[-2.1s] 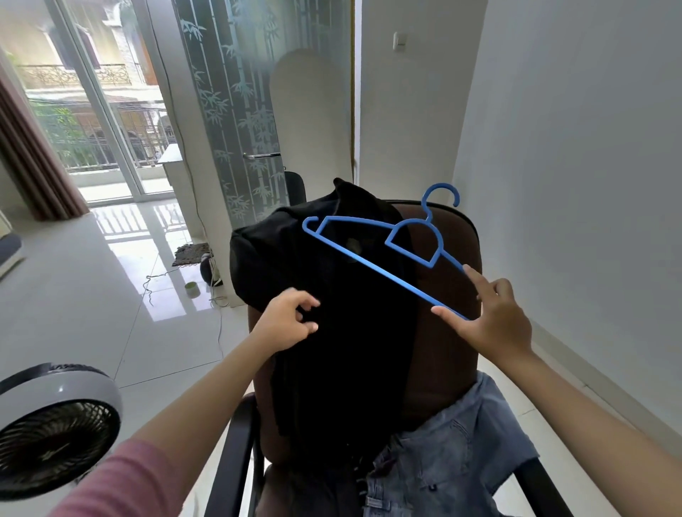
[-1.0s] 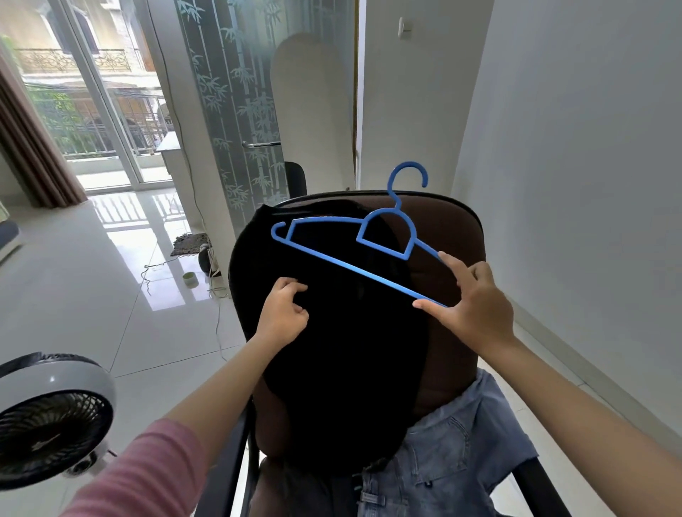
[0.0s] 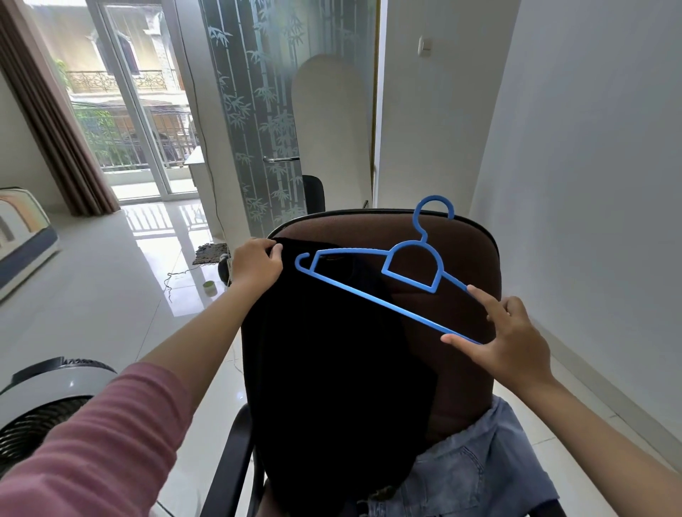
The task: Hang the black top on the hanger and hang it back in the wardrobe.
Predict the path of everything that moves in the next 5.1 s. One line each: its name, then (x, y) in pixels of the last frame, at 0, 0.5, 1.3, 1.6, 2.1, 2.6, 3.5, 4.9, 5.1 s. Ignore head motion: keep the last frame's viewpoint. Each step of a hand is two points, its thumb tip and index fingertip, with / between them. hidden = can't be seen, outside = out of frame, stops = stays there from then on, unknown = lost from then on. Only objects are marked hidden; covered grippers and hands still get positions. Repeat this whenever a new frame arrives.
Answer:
blue plastic hanger: (410, 275) (404, 280) (406, 257) (423, 224) (450, 186) (468, 221) (357, 209) (488, 288) (509, 268)
black long-sleeved top: (336, 378) (330, 388) (324, 429) (339, 414) (377, 405) (371, 434) (342, 430) outside outside
left hand: (277, 243)/(275, 242) (264, 262)/(274, 247) (312, 228)/(331, 213) (349, 182)/(373, 169) (414, 136)/(461, 98) (404, 181)/(446, 163) (266, 185)/(303, 163) (377, 299)/(403, 288) (327, 317)/(350, 312)
right hand: (445, 343)/(465, 291) (441, 352)/(463, 296) (456, 353)/(491, 275) (472, 325)/(518, 240) (497, 288)/(544, 196) (542, 316)/(569, 216) (495, 343)/(486, 328) (562, 281)/(555, 247) (609, 251)/(599, 224)

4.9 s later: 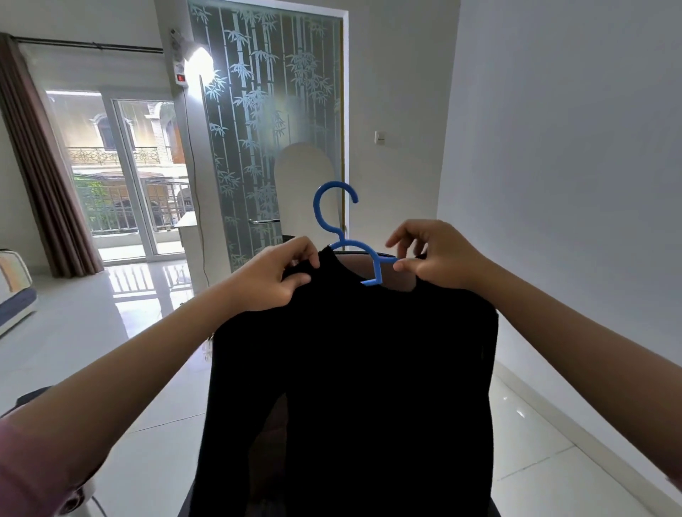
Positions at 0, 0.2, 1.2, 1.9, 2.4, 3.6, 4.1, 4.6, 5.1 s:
blue plastic hanger: (359, 269) (369, 260) (374, 266) (647, 488) hidden hidden hidden hidden hidden
black long-sleeved top: (368, 394) (369, 396) (348, 404) outside hidden hidden hidden hidden hidden
left hand: (307, 278)/(316, 268) (283, 293)/(292, 283) (294, 293)/(299, 280) (336, 343)/(341, 350) unknown
right hand: (395, 265)/(387, 248) (414, 250)/(407, 238) (365, 284)/(368, 258) (490, 407)/(501, 358) unknown

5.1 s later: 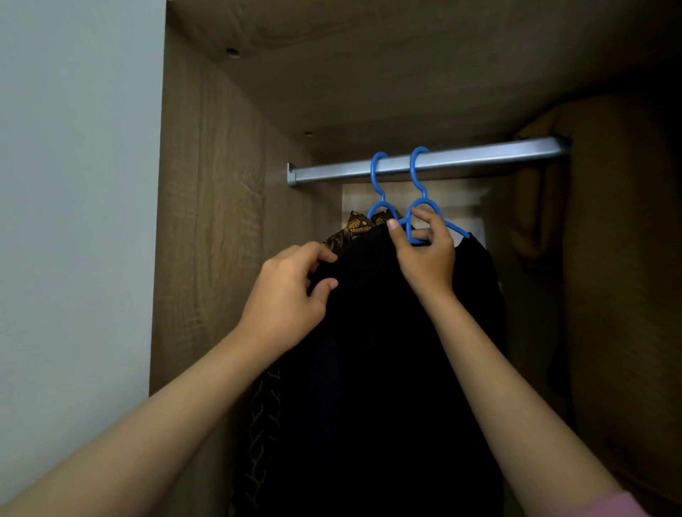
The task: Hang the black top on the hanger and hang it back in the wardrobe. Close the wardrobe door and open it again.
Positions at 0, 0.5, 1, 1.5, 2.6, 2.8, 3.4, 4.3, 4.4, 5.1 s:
black long-sleeved top: (384, 384) (416, 473) (416, 473) (416, 473) (416, 473) (416, 473) hidden hidden hidden hidden
white wardrobe door: (75, 277) (75, 277) (75, 277) (75, 277) outside outside (367, 414) (359, 467) (355, 485) outside
left hand: (335, 279)/(338, 257) (312, 335)/(323, 301) (176, 511)/(209, 481) unknown
right hand: (392, 220)/(410, 210) (384, 248)/(405, 224) (289, 329)/(325, 283) unknown

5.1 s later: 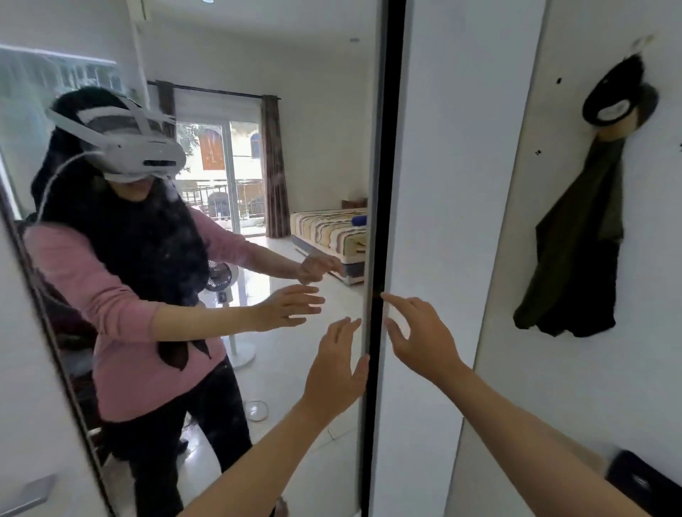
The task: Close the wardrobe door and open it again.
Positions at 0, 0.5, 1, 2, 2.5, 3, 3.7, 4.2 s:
white wardrobe door: (448, 235) (442, 260) (466, 297) (612, 265) (612, 259) (618, 268) (632, 329) (632, 329)
left hand: (369, 352)/(360, 317) (390, 338)/(389, 312) (438, 355)/(443, 333) (663, 349)/outside (672, 331)/outside (659, 341)/(673, 308) (479, 471)/(452, 439) unknown
right hand: (386, 319)/(384, 294) (404, 348)/(398, 323) (456, 367)/(451, 347) outside outside outside (521, 464)/(509, 436) outside

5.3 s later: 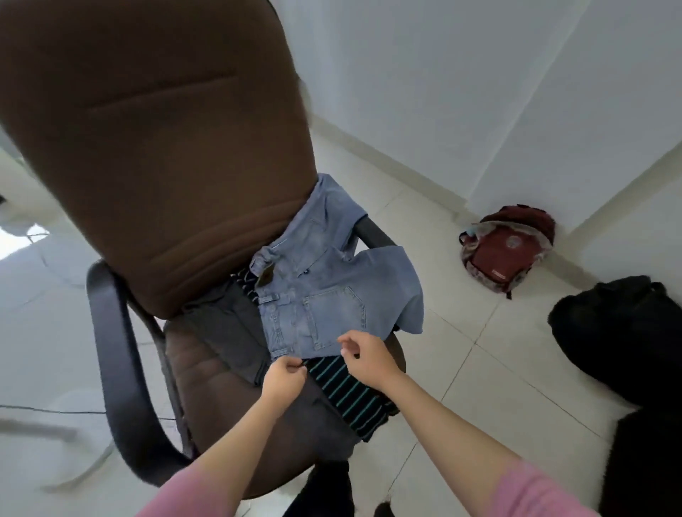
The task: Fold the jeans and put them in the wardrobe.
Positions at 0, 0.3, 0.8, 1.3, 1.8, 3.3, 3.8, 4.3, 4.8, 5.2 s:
light blue jeans: (336, 288) (321, 267) (325, 270) (325, 260) (328, 265) outside outside outside outside outside
left hand: (304, 369)/(301, 365) (287, 350)/(284, 351) (283, 344)/(280, 347) (291, 346)/(288, 345) (298, 338)/(289, 337) outside outside outside outside outside
right hand: (343, 349)/(337, 341) (325, 326)/(320, 313) (293, 298)/(280, 290) (273, 257)/(262, 251) (284, 263)/(271, 267) outside outside outside outside outside

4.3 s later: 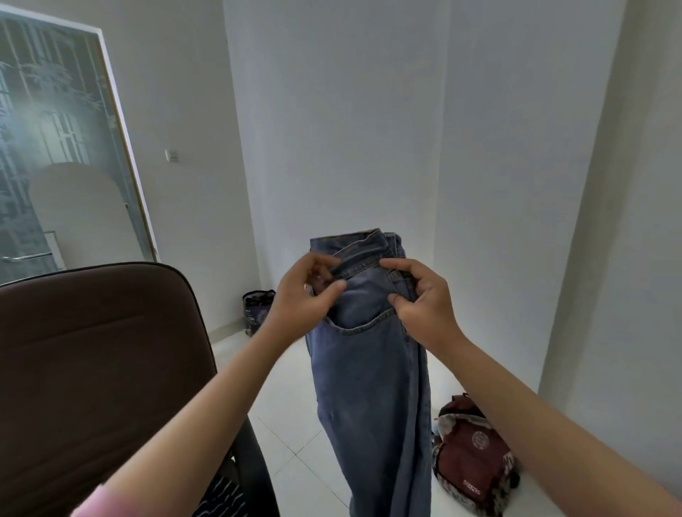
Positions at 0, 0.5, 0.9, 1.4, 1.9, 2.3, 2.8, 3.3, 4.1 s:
light blue jeans: (373, 373) (342, 348) (337, 338) (330, 353) (331, 408) (356, 417) (345, 435) (328, 426) (354, 438)
left hand: (343, 284)/(341, 266) (301, 328)/(300, 312) (302, 289)/(298, 261) (309, 273)/(305, 245) (280, 288)/(279, 273) (295, 351)/(318, 355) (309, 393)/(310, 373) (287, 326)/(281, 300) (302, 361)/(305, 338)
right hand: (389, 298)/(380, 264) (370, 253)/(356, 213) (404, 244)/(401, 206) (379, 327)/(422, 285) (374, 344)/(362, 335) (387, 323)/(379, 317) (399, 368)/(393, 345) (382, 352)/(390, 304) (391, 350)/(393, 330)

